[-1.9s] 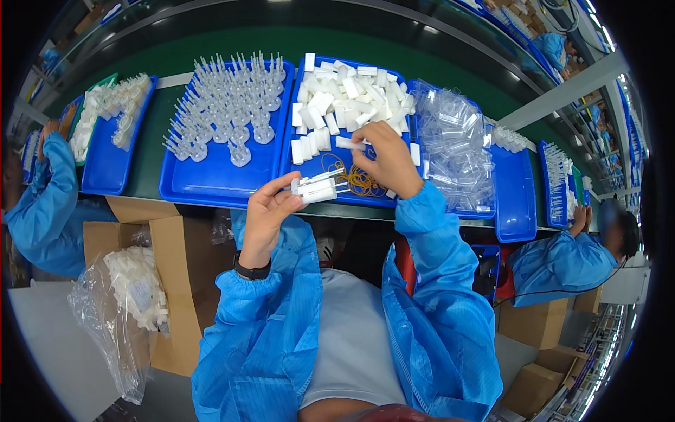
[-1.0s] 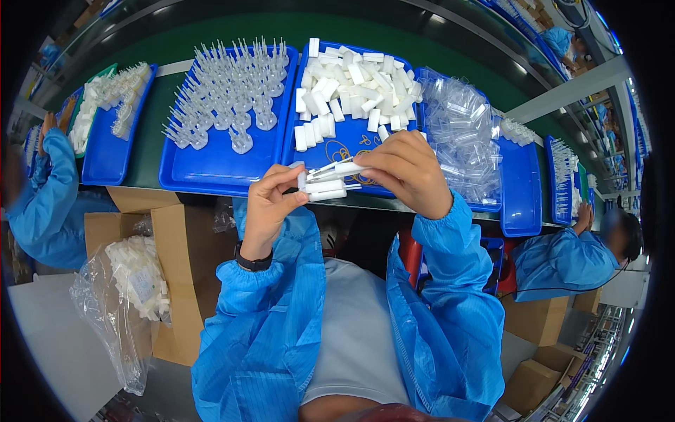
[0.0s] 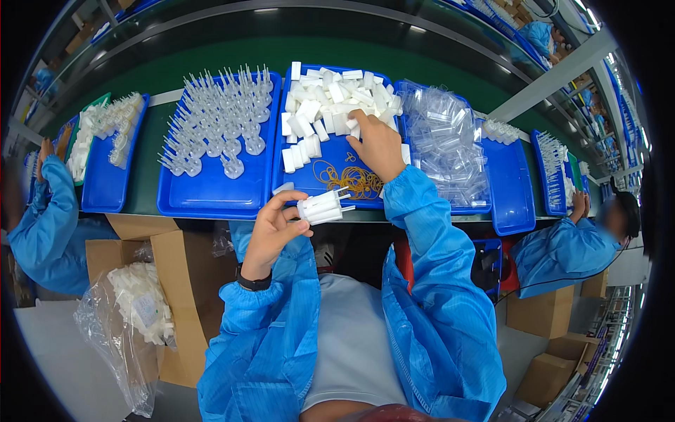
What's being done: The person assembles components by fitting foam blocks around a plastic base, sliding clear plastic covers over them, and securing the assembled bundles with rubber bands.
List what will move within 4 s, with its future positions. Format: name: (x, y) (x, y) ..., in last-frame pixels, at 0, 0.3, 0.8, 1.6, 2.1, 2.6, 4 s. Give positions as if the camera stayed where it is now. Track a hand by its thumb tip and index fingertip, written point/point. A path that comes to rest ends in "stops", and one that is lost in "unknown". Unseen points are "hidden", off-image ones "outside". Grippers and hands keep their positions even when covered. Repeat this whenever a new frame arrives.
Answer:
pronged plastic base with foam blocks: (320, 208) (317, 206) (311, 201) (315, 197) (319, 201) (320, 204) (303, 199)
white foam block: hidden (356, 133) (355, 156) (342, 180) (325, 195) (322, 198) hidden
left hand: (308, 223)/(306, 196) (302, 216)/(300, 197) (295, 209)/(290, 187) (304, 216)/(294, 195) (308, 219)/(301, 199) (308, 222)/(302, 198) (273, 200)/(294, 187)
right hand: (353, 137)/(354, 118) (359, 140)/(358, 114) (358, 157)/(358, 147) (352, 179)/(346, 167) (338, 190)/(336, 180) (344, 200)/(335, 189) (316, 220)/(313, 168)

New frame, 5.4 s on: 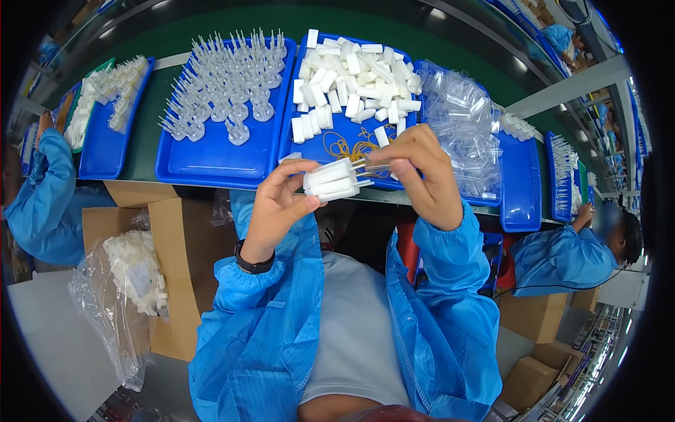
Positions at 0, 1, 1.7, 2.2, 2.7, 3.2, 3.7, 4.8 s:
pronged plastic base with foam blocks: (331, 180) (328, 184) (327, 188) (326, 189) (315, 185) (316, 197) (323, 183) (327, 181)
clear plastic cover: (378, 168) (351, 177) (354, 183) (354, 185) (353, 180) (326, 187) hidden hidden
left hand: (319, 199)/(316, 166) (329, 198)/(326, 175) (331, 199)/(329, 178) (330, 198)/(327, 180) (309, 189)/(312, 164) (282, 181)/(302, 169) (296, 182)/(309, 173) (318, 193)/(317, 162)
right hand: (389, 167)/(382, 154) (352, 196)/(352, 153) (368, 195)/(367, 177) (368, 198)/(368, 183) (366, 194)/(365, 180) (350, 199)/(345, 181) (392, 162)/(387, 145) (422, 145)/(426, 123)

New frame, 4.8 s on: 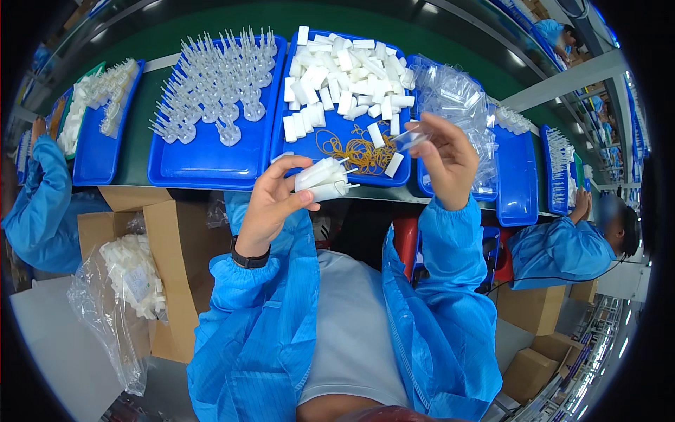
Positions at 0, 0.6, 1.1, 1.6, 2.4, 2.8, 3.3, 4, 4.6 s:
clear plastic cover: (411, 138) (341, 176) (354, 179) (353, 183) (341, 181) (326, 184) hidden hidden hidden
clear plastic cover: hidden hidden hidden hidden hidden hidden hidden (392, 146) (355, 171)
left hand: (312, 192)/(310, 161) (323, 196)/(322, 172) (328, 196)/(325, 177) (329, 190)/(330, 176) (281, 177)/(302, 165) (290, 173)/(310, 176) (308, 188)/(307, 178) (316, 190)/(315, 161) (330, 196)/(328, 170)
right hand: (417, 142)/(421, 119) (360, 187)/(357, 172) (370, 187)/(369, 166) (363, 193)/(367, 175) (360, 189)/(363, 173) (368, 181)/(361, 168) (437, 130)/(432, 111) (399, 151)/(404, 138) (351, 187)/(354, 153)

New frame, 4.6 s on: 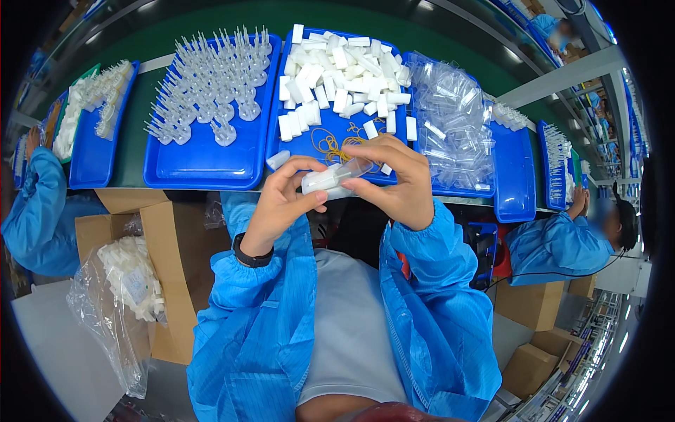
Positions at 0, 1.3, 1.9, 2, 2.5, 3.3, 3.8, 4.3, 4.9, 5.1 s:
pronged plastic base with foam blocks: (326, 183) (326, 190) (303, 182) (307, 185) (312, 192) (310, 181) (316, 177) (321, 183) (326, 187) (325, 188)
clear plastic cover: (351, 169) (345, 184) (341, 175) (330, 177) (315, 183) hidden hidden hidden hidden hidden
clear plastic cover: hidden hidden hidden hidden hidden hidden (431, 130) (370, 165) (341, 181) (352, 180)
left hand: (326, 194)/(324, 168) (323, 187)/(327, 175) (266, 165)/(292, 151) (271, 167)/(295, 155) (277, 172)/(307, 169) (297, 185)/(292, 180) (314, 189)/(308, 164) (319, 195)/(315, 166) (329, 200)/(326, 176) (331, 202)/(328, 180)
right hand: (347, 185)/(350, 151) (364, 194)/(359, 179) (353, 186)/(346, 170) (346, 189)/(338, 172) (337, 195)/(329, 175) (425, 146)/(425, 132) (432, 138)/(433, 132) (394, 182)/(386, 173) (360, 195)/(355, 179) (364, 191)/(359, 165)

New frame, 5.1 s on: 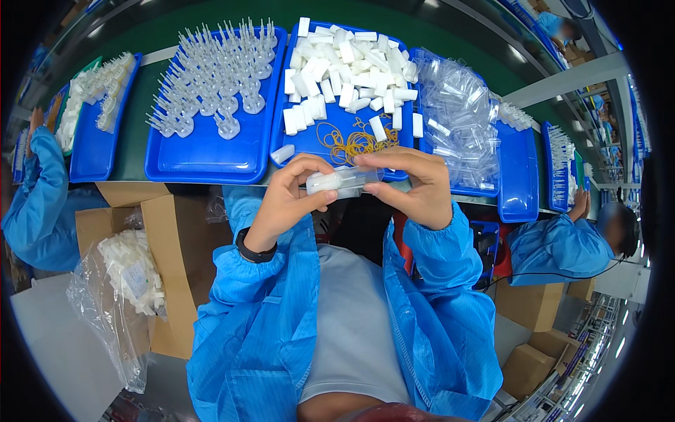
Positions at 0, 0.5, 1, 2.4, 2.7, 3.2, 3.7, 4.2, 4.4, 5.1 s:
pronged plastic base with foam blocks: (330, 184) (328, 183) (314, 175) (306, 161) (326, 170) (328, 175) (332, 181) (331, 181) (332, 179) (331, 186)
clear plastic cover: hidden hidden hidden (434, 114) (380, 147) (361, 164) (354, 172) (361, 173) stops
left hand: (335, 198)/(333, 175) (331, 187)/(332, 170) (299, 172)/(309, 152) (296, 177)/(292, 143) (319, 191)/(314, 153) (323, 194)/(321, 160) (335, 194)/(334, 169) (335, 195)/(333, 172) (335, 191)/(333, 168) (334, 183)/(330, 170)
right hand: (370, 188)/(366, 161) (371, 191)/(374, 173) (370, 187)/(370, 169) (427, 125)/(430, 106) (398, 154)/(392, 125) (366, 180)/(361, 154) (360, 181)/(357, 141) (374, 181)/(365, 162) (373, 180)/(365, 159) (372, 181)/(372, 152)

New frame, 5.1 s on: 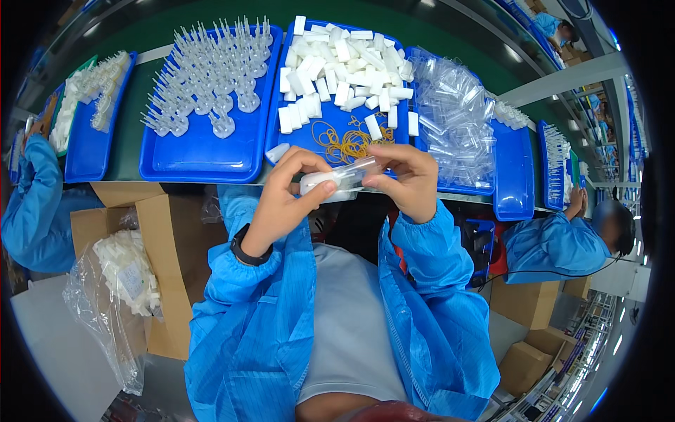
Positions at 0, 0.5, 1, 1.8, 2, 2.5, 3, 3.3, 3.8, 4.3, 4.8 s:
pronged plastic base with foam blocks: (326, 185) (316, 187) (324, 187) (289, 170) (295, 167) (302, 166) (307, 165) (309, 168) (327, 182) (306, 170) (310, 176)
clear plastic cover: (359, 171) (344, 175) (330, 179) hidden hidden hidden hidden hidden hidden hidden hidden
yellow rubber band: hidden hidden hidden (363, 127) (370, 121) (366, 121) (364, 131) (369, 138) (345, 161) (322, 184) (351, 181)
left hand: (329, 182)/(325, 169) (279, 163)/(303, 160) (294, 172)/(324, 161) (315, 188)/(310, 151) (320, 186)/(316, 150) (327, 182)/(321, 148) (334, 184)/(328, 149) (336, 188)/(330, 153) (347, 192)/(323, 124) (332, 193)/(325, 141) (332, 187)/(315, 126)
right hand: (367, 180)/(368, 151) (362, 186)/(360, 167) (357, 181)/(346, 166) (370, 127)/(374, 124) (379, 116)/(376, 110) (376, 114)/(367, 98) (371, 125)/(354, 109) (375, 127)/(366, 110) (325, 197)/(317, 175) (341, 195)/(352, 171) (355, 187)/(340, 134)

